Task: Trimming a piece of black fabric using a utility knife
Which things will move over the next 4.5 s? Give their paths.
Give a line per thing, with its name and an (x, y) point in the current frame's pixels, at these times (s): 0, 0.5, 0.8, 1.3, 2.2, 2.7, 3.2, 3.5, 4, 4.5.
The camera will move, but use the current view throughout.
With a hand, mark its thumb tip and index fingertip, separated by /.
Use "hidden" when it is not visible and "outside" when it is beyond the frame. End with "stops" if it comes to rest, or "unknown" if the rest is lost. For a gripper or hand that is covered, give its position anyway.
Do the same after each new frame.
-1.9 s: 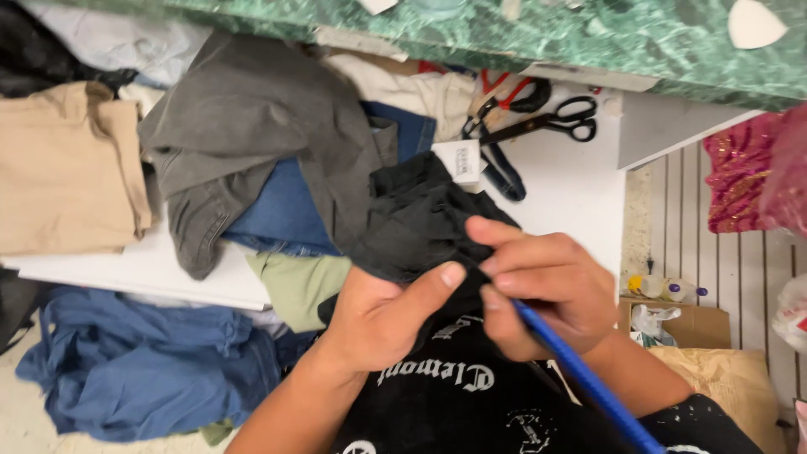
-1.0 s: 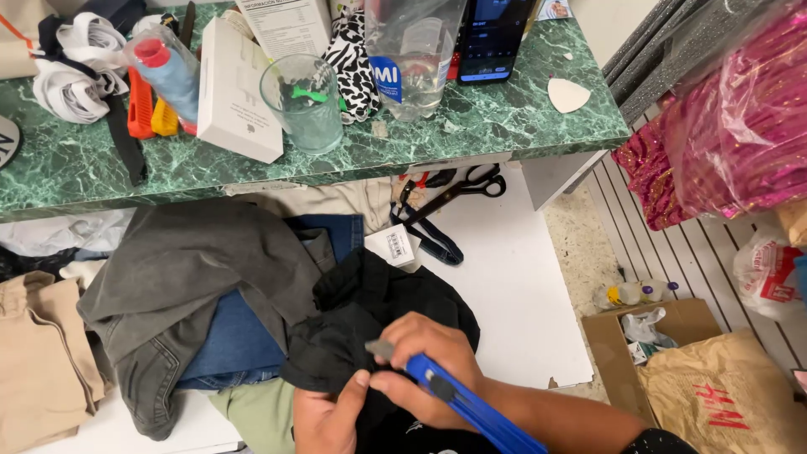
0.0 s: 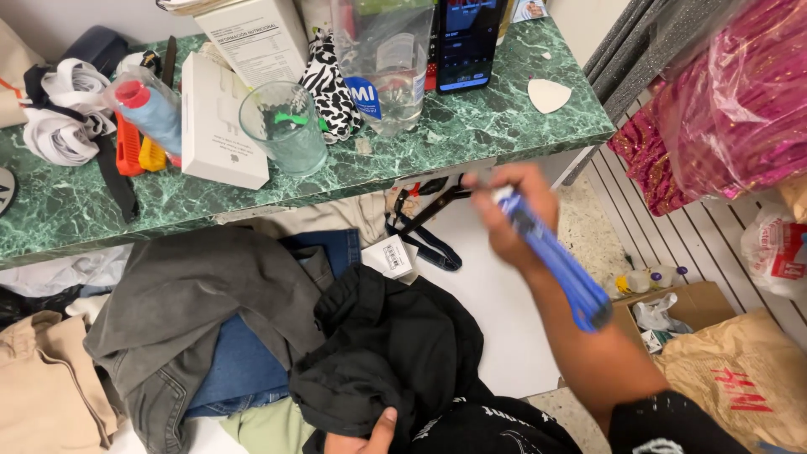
blue utility knife: (549, 255) (489, 139) (493, 139) (492, 140) (485, 142) stops
left hand: (386, 405)/(379, 403) (391, 400)/(380, 389) (393, 398)/(382, 389) (393, 404)/(382, 387) (395, 402)/(386, 389) (396, 401)/(386, 388) (395, 399)/(380, 375) (396, 400)/(383, 377) (395, 399)/(375, 370) (396, 400)/(376, 374)
right hand: (482, 193)/(487, 192) (486, 106)/(498, 81) (486, 98)/(501, 81) (481, 103)/(500, 81) (472, 112)/(491, 86) stops

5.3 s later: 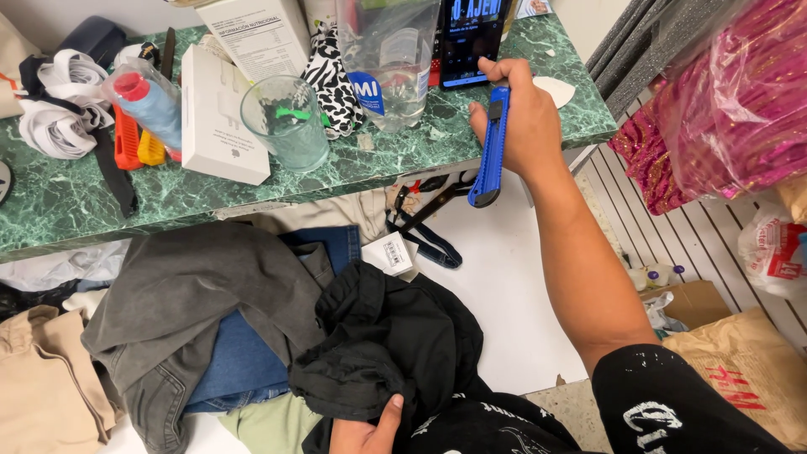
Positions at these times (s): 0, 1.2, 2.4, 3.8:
black fabric garment: (385, 342) (383, 339) (340, 372) (347, 375)
blue utility knife: (492, 141) (547, 347) (501, 453) (506, 436)
left hand: (397, 397)/(377, 369) (401, 385)/(405, 363) (363, 426)/(387, 421) (365, 451)/(384, 411)
right hand: (477, 108)/(497, 82) (483, 316)/(450, 307) (440, 412)/(455, 396) (451, 407)/(463, 395)

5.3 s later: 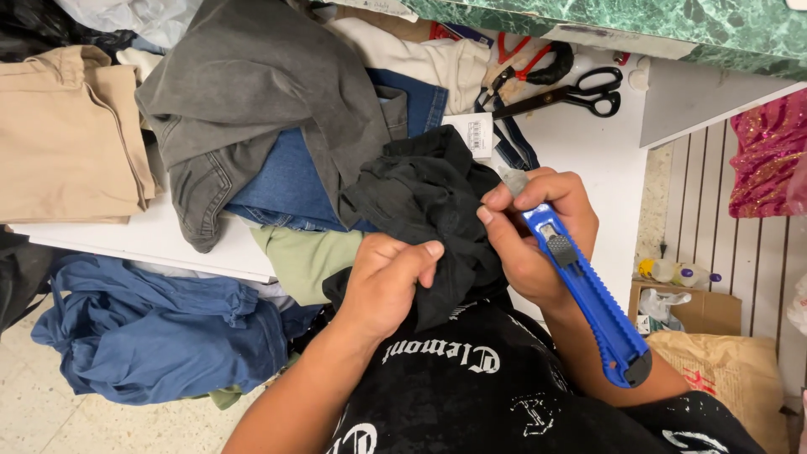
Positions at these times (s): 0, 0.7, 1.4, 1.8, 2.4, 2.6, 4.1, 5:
black fabric garment: (431, 214) (441, 204) (437, 215) (444, 219) (451, 216) (447, 217) (451, 215) (460, 229)
blue utility knife: (577, 280) (590, 355) (588, 344) (593, 343) (602, 354) (599, 350) (596, 232) (593, 248)
left hand: (440, 245)/(428, 288) (466, 232)/(470, 267) (467, 251)/(464, 283) (472, 274)/(468, 297) (473, 287)/(469, 307) (468, 282)/(462, 308) (444, 206)/(433, 180) (451, 303)/(462, 280)
right hand: (484, 207)/(523, 210) (516, 278)/(523, 265) (517, 263)/(536, 262) (523, 279)/(550, 275) (536, 281)/(564, 281) (532, 276)/(548, 278) (514, 161)/(535, 160) (517, 212)/(544, 203)

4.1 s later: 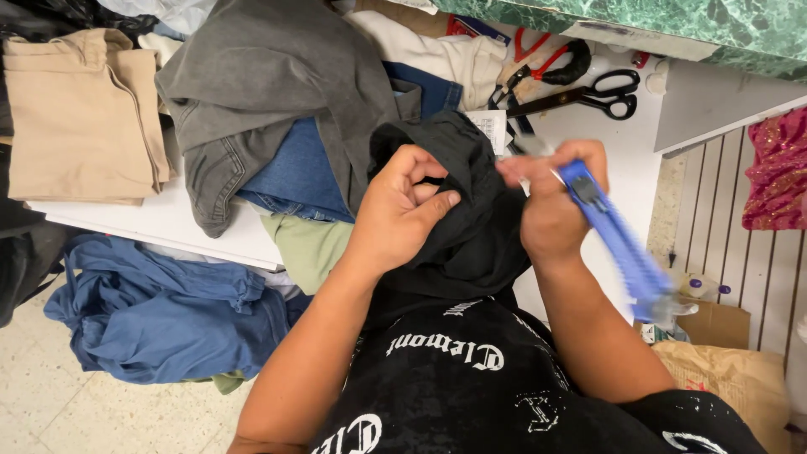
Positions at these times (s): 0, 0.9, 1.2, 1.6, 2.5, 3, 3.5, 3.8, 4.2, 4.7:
black fabric garment: (460, 208) (468, 223) (446, 228) (420, 242) (456, 237) (428, 228) (420, 226) (432, 243) (422, 224) (454, 225)
blue utility knife: (605, 230) (602, 247) (553, 327) (579, 314) (676, 314) (576, 335) (551, 310) (538, 291) (511, 307) (577, 298)
left hand: (453, 199)/(443, 172) (456, 297)/(468, 275) (363, 185)/(402, 186) (335, 237)/(365, 172) (289, 217)/(306, 173) (336, 250)/(346, 241) (367, 198)/(377, 199) (389, 266)/(400, 260) (382, 237)/(342, 194) (428, 209)/(440, 204)
right hand: (526, 156)/(547, 155) (525, 208)/(554, 200) (459, 322)/(486, 291) (485, 325)/(497, 292) (613, 230)/(648, 240) (524, 301)/(538, 288) (479, 267)/(500, 250) (477, 253)/(500, 237) (449, 275)/(465, 257) (513, 232)/(533, 230)

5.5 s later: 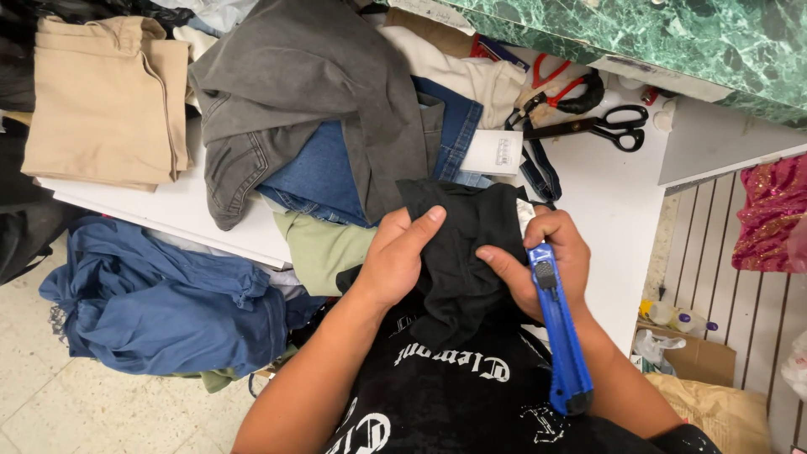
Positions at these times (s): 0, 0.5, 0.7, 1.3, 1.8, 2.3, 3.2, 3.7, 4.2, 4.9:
black fabric garment: (464, 252) (490, 243) (489, 242) (493, 248) (493, 247) (486, 247) (486, 254) (485, 250) (486, 249) (493, 247)
blue utility knife: (557, 313) (654, 347) (621, 350) (591, 349) (597, 342) (566, 346) (599, 334) (585, 339) (581, 334) (621, 322)
left hand: (434, 209)/(453, 214) (479, 244)/(479, 222) (484, 255)/(492, 230) (480, 245)/(489, 257) (476, 244)/(479, 270) (471, 236)/(484, 242) (465, 233)/(479, 227) (459, 233)/(472, 234) (464, 230)/(477, 237) (460, 213)/(477, 212)
right hand: (489, 248)/(536, 247) (604, 306)/(571, 281) (566, 297)/(534, 279) (531, 285)/(540, 261) (542, 285)/(547, 269) (507, 279)/(513, 273) (537, 287)/(542, 269) (516, 277)/(519, 270) (518, 269)/(521, 263) (571, 265)/(574, 249)

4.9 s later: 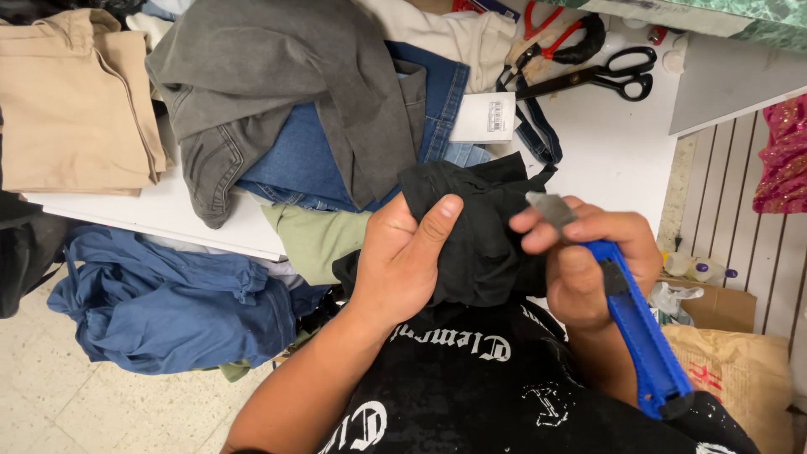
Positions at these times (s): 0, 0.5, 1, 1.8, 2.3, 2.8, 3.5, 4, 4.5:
black fabric garment: (479, 233) (463, 223) (473, 231) (470, 223) (451, 240) (468, 236) (486, 237) stops
blue utility knife: (620, 309) (609, 277) (585, 298) (554, 310) (556, 297) (614, 337) (611, 352) (612, 349) (603, 344)
left hand: (440, 200)/(460, 196) (468, 245)/(436, 223) (448, 240)/(440, 252) (448, 258)/(434, 278) (430, 254)/(440, 265) (440, 224)/(452, 212) (483, 237)/(486, 237) (484, 240)/(491, 234) (486, 244)/(491, 243)
right hand: (563, 249)/(566, 231) (491, 215)/(523, 215) (474, 238)/(505, 233) (457, 244)/(486, 248) (468, 227)/(498, 229) (525, 280)/(530, 262) (541, 276)/(556, 255) (552, 274)/(564, 256) (542, 274)/(553, 256)

